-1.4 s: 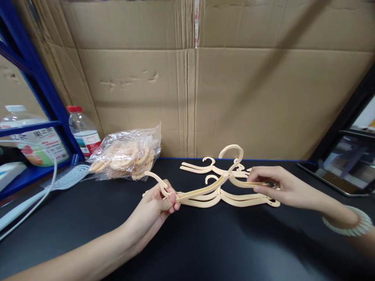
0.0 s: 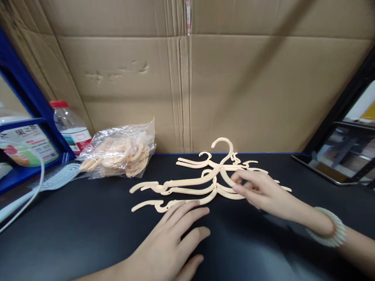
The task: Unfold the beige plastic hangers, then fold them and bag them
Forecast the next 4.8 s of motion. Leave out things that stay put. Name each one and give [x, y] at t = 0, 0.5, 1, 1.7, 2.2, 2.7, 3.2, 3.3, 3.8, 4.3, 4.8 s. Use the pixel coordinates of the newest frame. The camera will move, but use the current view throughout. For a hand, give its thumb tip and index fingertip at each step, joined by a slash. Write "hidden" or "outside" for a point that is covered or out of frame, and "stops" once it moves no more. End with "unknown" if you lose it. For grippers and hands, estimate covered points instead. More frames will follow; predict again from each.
beige plastic hanger: [220, 168] [216, 190] [217, 191] [219, 187] [218, 187] [218, 185] [219, 187] stops
beige plastic hanger: [216, 190] [216, 190] [216, 190] [218, 184] stops
beige hanger end piece: [151, 186] [147, 224] [154, 201] [159, 195] [151, 196] hidden hidden hidden hidden [156, 199] [156, 199]
left hand: [193, 249]/[211, 237] [202, 259]/[214, 247] [195, 257]/[213, 230] [198, 257]/[215, 225] [182, 206]/[187, 185] [181, 203]/[186, 188] [182, 204]/[183, 183] [181, 204]/[181, 183] [179, 201]/[180, 182] [194, 246]/[219, 235] [195, 245]/[219, 235]
right hand: [232, 187]/[236, 193] [235, 205]/[241, 208] [241, 200]/[240, 196] [241, 192]/[232, 186] [241, 191]/[234, 187] [241, 193]/[237, 188] [263, 184]/[250, 167] [268, 189]/[252, 171] [270, 190]/[260, 181] [254, 167]/[249, 168] [241, 160]/[234, 161]

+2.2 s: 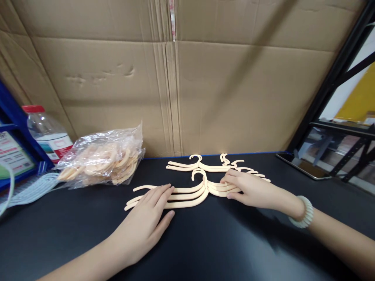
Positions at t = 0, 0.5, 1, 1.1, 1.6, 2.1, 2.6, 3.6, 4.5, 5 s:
beige hanger end piece: [225, 161] [225, 161] [225, 161] [225, 161] [225, 161] [225, 161] [226, 159] [225, 160] [188, 209] [173, 205]
left hand: [171, 212]/[176, 190] [170, 209]/[175, 193] [171, 210]/[172, 188] [170, 209]/[171, 188] [168, 206]/[169, 187] [181, 252]/[206, 238] [182, 251]/[206, 239] [182, 250]/[206, 240] [195, 224]/[196, 222] [188, 211]/[186, 220]
right hand: [229, 192]/[223, 189] [229, 194]/[226, 189] [249, 184]/[237, 168] [254, 188]/[240, 172] [256, 189]/[247, 181] [241, 167]/[237, 168] [229, 162]/[223, 163] [228, 159]/[225, 161] [195, 212]/[202, 203] [221, 171]/[219, 171]

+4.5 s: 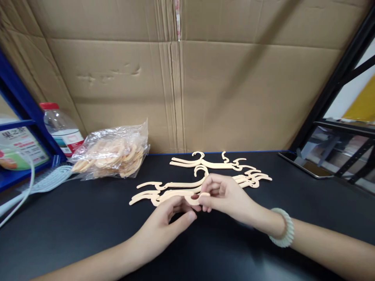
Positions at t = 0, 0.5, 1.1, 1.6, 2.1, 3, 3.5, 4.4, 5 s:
beige plastic hanger: [201, 162] [201, 162] [202, 156] [219, 155] [221, 161] [214, 168] [208, 163] [207, 182] [211, 186]
beige hanger end piece: [190, 200] [176, 196] [167, 188] [149, 173] [150, 173] [151, 177] [144, 178] [145, 209] [152, 191]
left hand: [197, 212]/[198, 211] [190, 201]/[189, 209] [180, 192]/[177, 203] [169, 180]/[165, 183] [169, 181]/[163, 183] [168, 189]/[159, 188] [165, 187]/[152, 188] [193, 255]/[207, 234] [190, 243]/[200, 211]
right hand: [197, 201]/[204, 194] [222, 167]/[220, 167] [226, 166]/[228, 167] [238, 167]/[239, 167] [240, 169]/[241, 169] [236, 173]/[237, 174] [228, 178]/[227, 180] [228, 196]/[233, 197] [235, 196]/[238, 196]

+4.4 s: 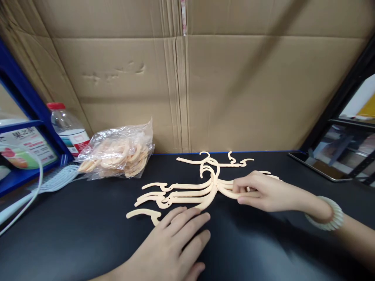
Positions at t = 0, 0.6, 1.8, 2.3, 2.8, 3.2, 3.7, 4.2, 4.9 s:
beige plastic hanger: [215, 184] [219, 188] [220, 187] [220, 190] stops
beige plastic hanger: [207, 160] [207, 160] [207, 160] [207, 160] [207, 160] [207, 160] [207, 160] [207, 160] [211, 149]
beige hanger end piece: [151, 214] [158, 194] [152, 194] [159, 197] stops
beige hanger end piece: [232, 158] [232, 158] [232, 158] [232, 158] [232, 155] [233, 155] [222, 163] [182, 199] [152, 180]
left hand: [203, 264]/[217, 242] [198, 249]/[207, 215] [179, 206]/[186, 183] [184, 225]/[209, 219] [185, 230]/[209, 232] [187, 230]/[210, 233] [201, 226]/[210, 212] [197, 202]/[197, 209] [177, 186]/[174, 188]
right hand: [237, 199]/[243, 201] [244, 199]/[248, 200] [236, 188]/[229, 173] [244, 158]/[237, 158] [234, 162]/[229, 165] [235, 160]/[233, 164] [229, 161]/[230, 161] [221, 172]/[217, 171] [237, 159]/[238, 161]

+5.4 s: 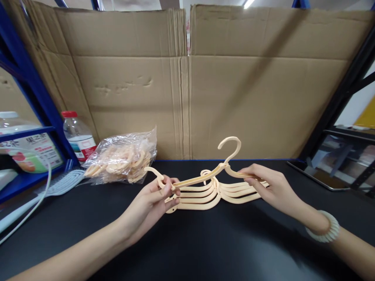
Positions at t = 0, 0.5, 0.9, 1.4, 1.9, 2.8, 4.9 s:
beige plastic hanger: [225, 165] [229, 169] [223, 174] [215, 171] [219, 159] [225, 199] [221, 191]
beige hanger end piece: [160, 177] [163, 178] [162, 183] [153, 184] [153, 187] [163, 204] [166, 198]
left hand: [174, 183]/[170, 186] [178, 187]/[172, 190] [178, 194]/[170, 197] [174, 191]/[161, 193] [178, 189]/[172, 192] [193, 250]/[209, 226] [198, 242]/[207, 218]
right hand: [246, 177]/[240, 175] [249, 176]/[242, 175] [248, 179]/[239, 179] [246, 185]/[236, 181] [246, 178]/[240, 176] [257, 204]/[255, 205] [342, 166]/[333, 168]

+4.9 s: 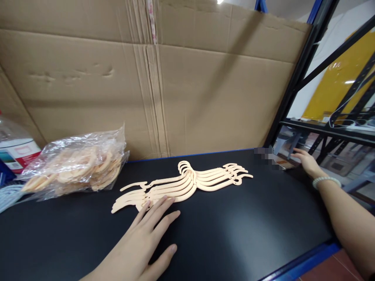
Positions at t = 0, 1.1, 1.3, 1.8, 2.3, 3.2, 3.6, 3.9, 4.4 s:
beige plastic hanger: [195, 181] [196, 177] [196, 175] [196, 173] [196, 173] [191, 168] [188, 168] stops
beige plastic hanger: [195, 183] [197, 180] [196, 177] [196, 176] [197, 176] [192, 170] [189, 170] stops
beige plastic hanger: [196, 186] [198, 182] [197, 180] [197, 180] [198, 179] [192, 173] [190, 174] stops
beige plastic hanger: [193, 178] [195, 174] [194, 172] [194, 170] [195, 170] [190, 165] [187, 165] stops
beige plastic hanger: [192, 174] [193, 171] [193, 169] [193, 167] [193, 167] [188, 162] [185, 162] stops
beige hanger end piece: [135, 204] [137, 195] [137, 195] [137, 192] [138, 192] [136, 183] [134, 182] [136, 176] [137, 174]
left hand: [172, 241]/[182, 215] [172, 225]/[177, 196] [172, 223]/[177, 195] [168, 225]/[176, 194] [168, 225]/[176, 193] [166, 212]/[172, 184] [164, 212]/[170, 184] [162, 209]/[167, 181] [161, 206]/[166, 180]
right hand: [290, 151]/[285, 153] [206, 186]/[200, 171] [206, 185]/[200, 170] [207, 185]/[200, 169] [208, 184]/[199, 169] [202, 176]/[194, 166] stops

